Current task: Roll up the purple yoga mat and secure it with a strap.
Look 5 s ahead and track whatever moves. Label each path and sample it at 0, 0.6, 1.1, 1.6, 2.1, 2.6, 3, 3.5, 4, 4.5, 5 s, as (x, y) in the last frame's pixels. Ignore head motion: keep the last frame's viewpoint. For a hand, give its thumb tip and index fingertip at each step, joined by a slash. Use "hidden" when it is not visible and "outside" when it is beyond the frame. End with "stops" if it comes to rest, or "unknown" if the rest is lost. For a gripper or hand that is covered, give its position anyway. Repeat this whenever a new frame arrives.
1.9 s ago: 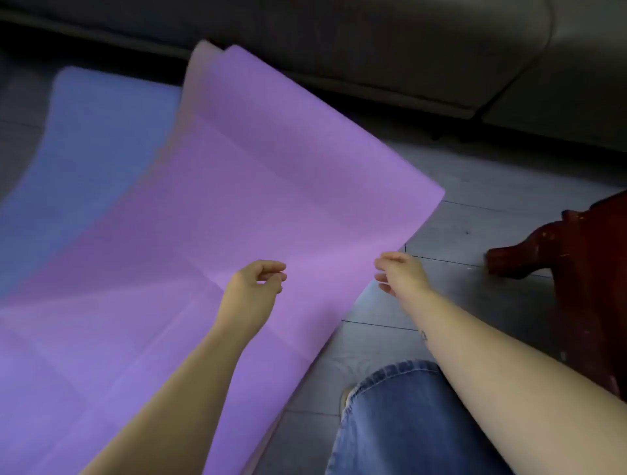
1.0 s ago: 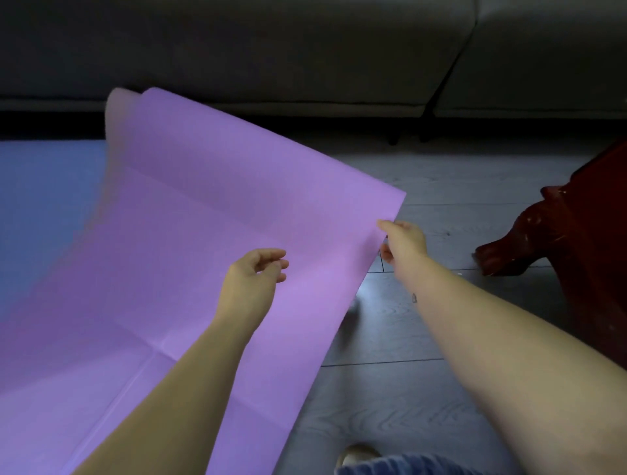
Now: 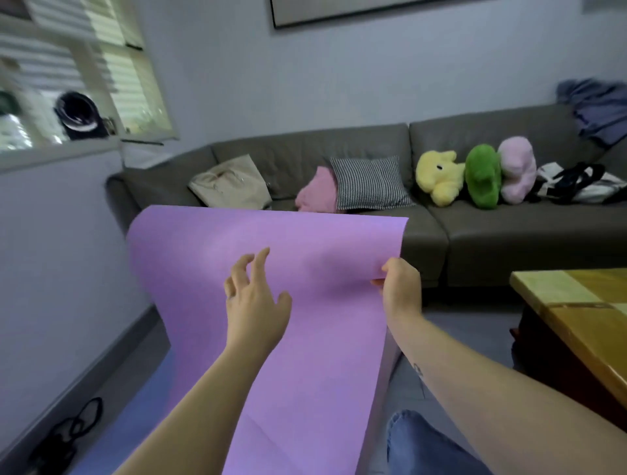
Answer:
purple yoga mat: (294, 333) (248, 215) (282, 373) (332, 458) outside outside outside outside outside outside outside
left hand: (282, 287)/(264, 239) (195, 166)/outside (242, 310)/(219, 275) outside/(330, 415) outside outside outside outside outside outside outside
right hand: (386, 264)/(383, 270) (432, 94)/(445, 111) (404, 250)/(415, 233) outside/(343, 425) outside/(402, 470) outside outside outside outside outside outside

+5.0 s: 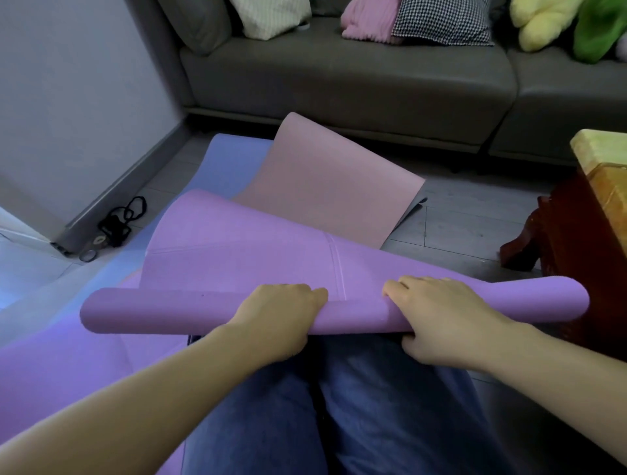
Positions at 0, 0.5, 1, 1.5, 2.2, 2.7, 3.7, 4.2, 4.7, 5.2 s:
purple yoga mat: (338, 309) (334, 292) (336, 289) (322, 310) (318, 305) (313, 296) (296, 308) (298, 335) (300, 313) (279, 318)
left hand: (301, 314)/(317, 296) (305, 323)/(310, 299) (325, 324)/(310, 295) (316, 351)/(299, 314) (298, 335)/(304, 293) (303, 331)/(307, 299) (279, 348)/(282, 303) (273, 372)/(282, 315) (276, 364)/(279, 306) (264, 365)/(268, 317)
right hand: (393, 325)/(390, 299) (358, 319)/(383, 289) (360, 321)/(375, 279) (353, 330)/(360, 302) (348, 334)/(353, 282) (340, 323)/(346, 280) (357, 330)/(361, 296) (354, 367)/(344, 313) (345, 330)/(339, 300) (338, 347)/(315, 285)

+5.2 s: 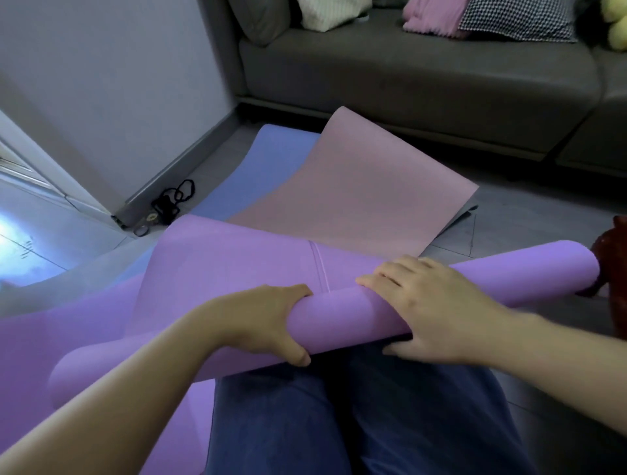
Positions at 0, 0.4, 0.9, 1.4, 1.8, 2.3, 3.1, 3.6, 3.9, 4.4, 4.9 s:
purple yoga mat: (328, 313) (338, 302) (349, 340) (366, 315) (442, 310) (424, 288) (318, 303) (307, 283) (299, 310) (336, 286) (337, 282)
left hand: (312, 359)/(317, 312) (302, 356)/(313, 290) (326, 385)/(342, 330) (363, 358)/(372, 279) (428, 344)/(449, 277) (414, 311)/(421, 257) (309, 325)/(316, 296) (297, 324)/(300, 248) (280, 357)/(297, 282) (320, 321)/(330, 254) (316, 307)/(327, 273)
right hand: (387, 352)/(367, 285) (381, 326)/(371, 292) (401, 381)/(374, 319) (440, 357)/(413, 303) (517, 374)/(488, 306) (454, 326)/(447, 272) (351, 338)/(335, 273) (348, 322)/(332, 284) (320, 346)/(306, 286) (375, 320)/(348, 275) (381, 313)/(360, 261)

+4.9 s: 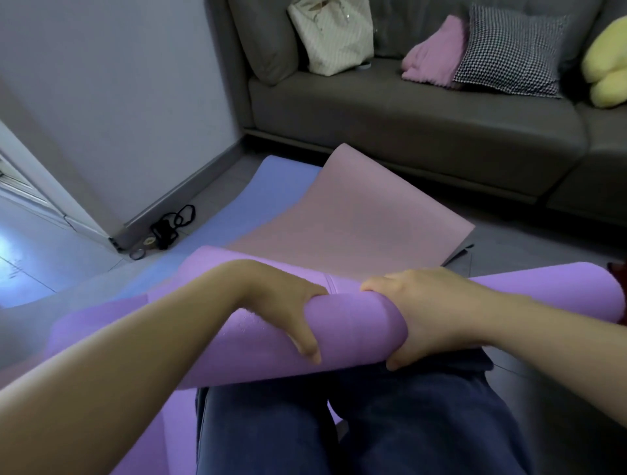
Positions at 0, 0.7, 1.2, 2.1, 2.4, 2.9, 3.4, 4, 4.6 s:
purple yoga mat: (338, 328) (314, 323) (307, 340) (310, 308) (302, 313) (304, 350) (293, 321) (291, 368) (302, 343)
left hand: (316, 354)/(328, 316) (292, 370)/(301, 290) (291, 398)/(283, 309) (302, 340)/(293, 278) (287, 343)/(281, 280) (294, 359)/(278, 333) (280, 359)/(273, 279) (277, 403)/(278, 360) (283, 394)/(286, 293)
right hand: (383, 365)/(363, 306) (347, 352)/(327, 295) (367, 371)/(345, 314) (341, 346)/(328, 289) (351, 351)/(318, 295) (355, 396)/(312, 300) (346, 351)/(301, 285) (347, 399)/(308, 357) (343, 385)/(301, 313)

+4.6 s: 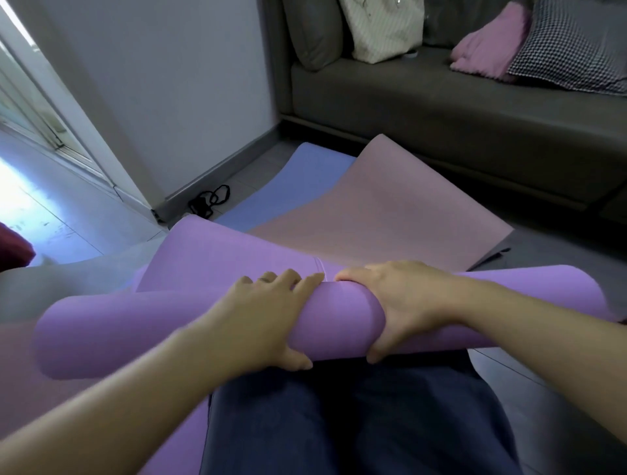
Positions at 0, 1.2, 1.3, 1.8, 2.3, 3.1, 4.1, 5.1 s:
purple yoga mat: (331, 316) (347, 334) (350, 328) (351, 307) (342, 293) (332, 333) (349, 261) (350, 319)
left hand: (310, 361)/(319, 269) (327, 371)/(346, 285) (327, 357)/(345, 284) (305, 371)/(329, 275) (303, 337)/(318, 258) (309, 360)/(325, 314) (325, 294)/(326, 220) (342, 330)/(344, 294)
right hand: (368, 359)/(332, 289) (392, 369)/(363, 302) (388, 378)/(360, 281) (372, 354)/(351, 276) (362, 334)/(348, 256) (394, 408)/(363, 289) (394, 277)/(363, 205) (387, 365)/(360, 262)

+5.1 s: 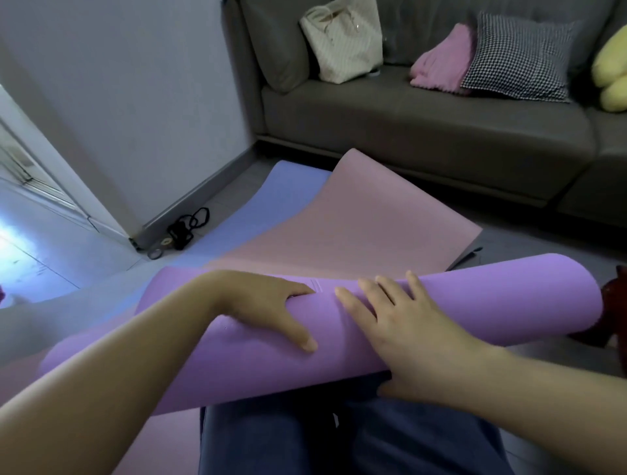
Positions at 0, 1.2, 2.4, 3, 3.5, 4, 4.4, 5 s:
purple yoga mat: (328, 331) (318, 334) (324, 324) (313, 314) (314, 333) (310, 303) (307, 292) (326, 335)
left hand: (320, 342)/(322, 308) (300, 347)/(307, 302) (308, 345)/(318, 284) (302, 362)/(318, 272) (295, 355)/(322, 316) (296, 358)/(284, 279) (308, 324)/(302, 252) (317, 354)/(314, 316)
right hand: (366, 372)/(333, 276) (368, 407)/(334, 290) (357, 390)/(329, 282) (343, 342)/(311, 292) (338, 403)/(305, 292) (319, 337)/(296, 277) (328, 344)/(297, 264) (346, 384)/(315, 286)

